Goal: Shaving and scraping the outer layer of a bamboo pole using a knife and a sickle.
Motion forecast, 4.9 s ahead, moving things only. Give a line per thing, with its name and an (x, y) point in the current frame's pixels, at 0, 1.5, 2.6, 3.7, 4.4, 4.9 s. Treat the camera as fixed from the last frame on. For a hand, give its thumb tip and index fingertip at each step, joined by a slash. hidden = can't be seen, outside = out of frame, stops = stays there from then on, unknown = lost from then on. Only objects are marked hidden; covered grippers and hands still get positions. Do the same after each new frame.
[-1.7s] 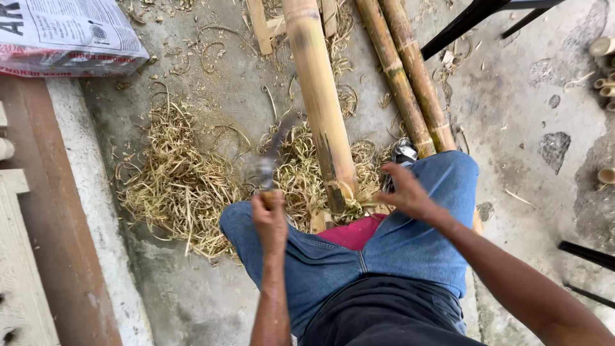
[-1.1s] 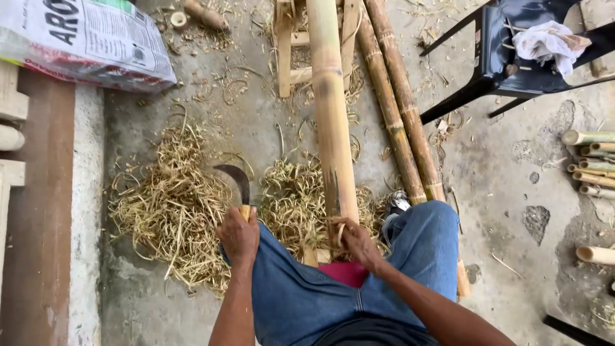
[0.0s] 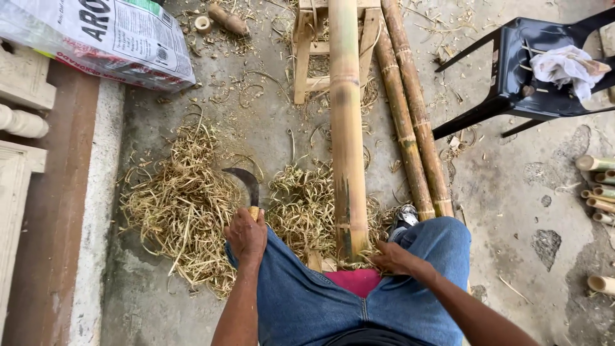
curved sickle with wooden handle: (253, 192) (251, 200) (256, 195) (258, 201) (262, 201) (258, 198)
thick pale scraped bamboo pole: (345, 92) (345, 92) (353, 95) (358, 90) (353, 96) (353, 97)
right hand: (370, 256)/(376, 253) (372, 254)/(375, 256) (334, 204)/(369, 183) (337, 205)/(374, 191) (336, 208)/(368, 198) (334, 209)/(369, 199)

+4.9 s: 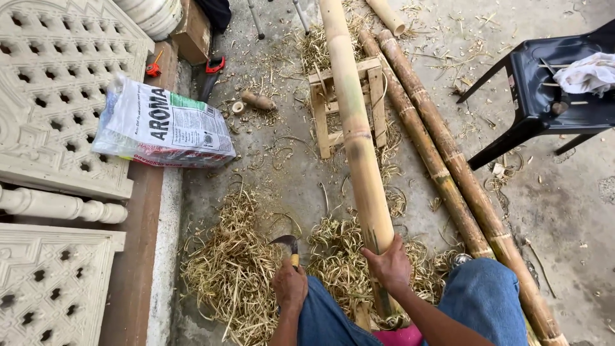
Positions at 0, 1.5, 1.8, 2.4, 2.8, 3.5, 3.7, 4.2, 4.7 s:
left hand: (299, 265)/(289, 260) (302, 268)/(292, 266) (300, 263)/(292, 262) (296, 268)/(289, 265) (298, 269)/(290, 268) stops
right hand: (363, 251)/(399, 237) (365, 253)/(400, 237) (380, 231)/(413, 222) (513, 159)/(542, 140) (465, 263)/(479, 255) (473, 259)/(481, 260) (473, 258)/(481, 259) (473, 254)/(481, 256) (474, 257)/(478, 254)

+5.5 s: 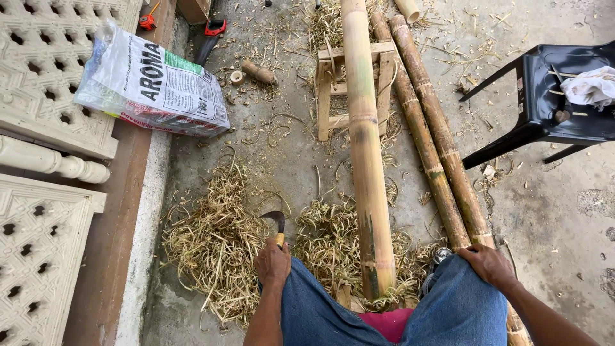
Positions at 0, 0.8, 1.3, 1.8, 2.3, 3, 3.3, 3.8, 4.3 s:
right hand: (459, 248)/(464, 251) (459, 249)/(464, 252) (466, 247)/(466, 252) (465, 257)/(463, 256) (464, 250)/(465, 253) (465, 254)/(463, 255) (465, 261)/(461, 257) stops

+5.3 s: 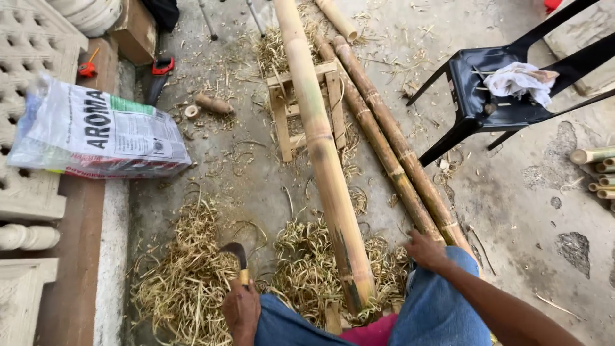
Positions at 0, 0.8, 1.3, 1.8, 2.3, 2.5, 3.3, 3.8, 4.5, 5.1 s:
curved sickle with wooden handle: (242, 260) (236, 261) (330, 274) (336, 278) (342, 282) (334, 284) (290, 217) (342, 206) (365, 281) (359, 265)
left hand: (249, 281)/(241, 286) (248, 289)/(237, 292) (333, 272)/(341, 282) (334, 276)/(343, 292) (342, 280)/(346, 293) (339, 287)/(349, 294) (294, 247)/(291, 257) (334, 218)/(323, 225) (357, 288)/(344, 293) (351, 278)/(341, 283)
right hand: (400, 243)/(407, 233) (397, 191)/(416, 187) (330, 254)/(363, 232) (336, 254)/(368, 238) (339, 249)/(363, 234) (337, 261)/(365, 243) (448, 163)/(450, 161) (356, 207)/(360, 206) (382, 279)/(389, 278) (377, 262)/(382, 264)

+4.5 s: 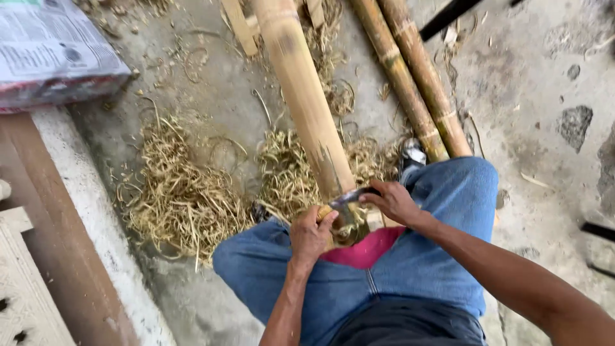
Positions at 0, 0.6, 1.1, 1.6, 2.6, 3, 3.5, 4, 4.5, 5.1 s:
curved sickle with wooden handle: (344, 199) (337, 184) (315, 122) (338, 205) (339, 215) (311, 115) (335, 208) (313, 120) (330, 187) (339, 222)
left hand: (335, 210)/(322, 214) (328, 200)/(319, 203) (307, 137)/(298, 142) (331, 217)/(319, 216) (331, 226)/(320, 224) (302, 129)/(294, 133) (325, 218)/(319, 216) (303, 135)/(293, 134) (319, 207)/(312, 203) (326, 230)/(317, 227)
right hand: (362, 195)/(369, 192) (357, 178)/(362, 179) (333, 119)/(338, 120) (356, 204)/(370, 201) (360, 211)/(375, 207) (328, 113)/(341, 113) (358, 205)/(375, 204) (330, 122)/(346, 121) (350, 193)/(367, 190) (357, 217)/(370, 215)

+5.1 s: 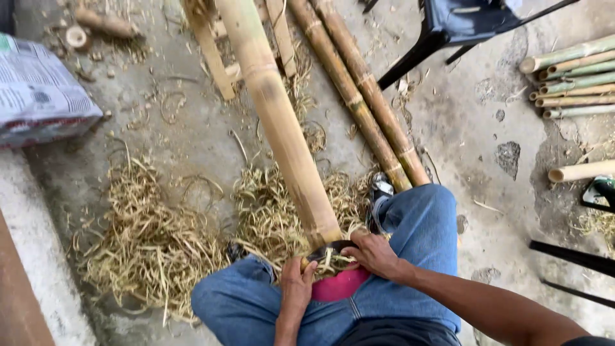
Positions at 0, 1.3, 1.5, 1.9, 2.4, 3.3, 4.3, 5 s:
curved sickle with wooden handle: (325, 251) (320, 214) (312, 202) (287, 142) (286, 129) (315, 203) (323, 230) (322, 224)
left hand: (313, 260)/(303, 257) (311, 225)/(303, 229) (304, 216)/(294, 221) (280, 156)/(270, 159) (279, 142)/(267, 143) (308, 214)/(298, 215) (313, 243)/(308, 247) (311, 239)/(307, 246)
right hand: (343, 245)/(355, 242) (340, 211)/(356, 205) (332, 199)/(340, 193) (306, 138)/(317, 135) (304, 128)/(315, 124) (333, 199)/(345, 198) (341, 223)/(352, 221) (336, 217)/(346, 214)

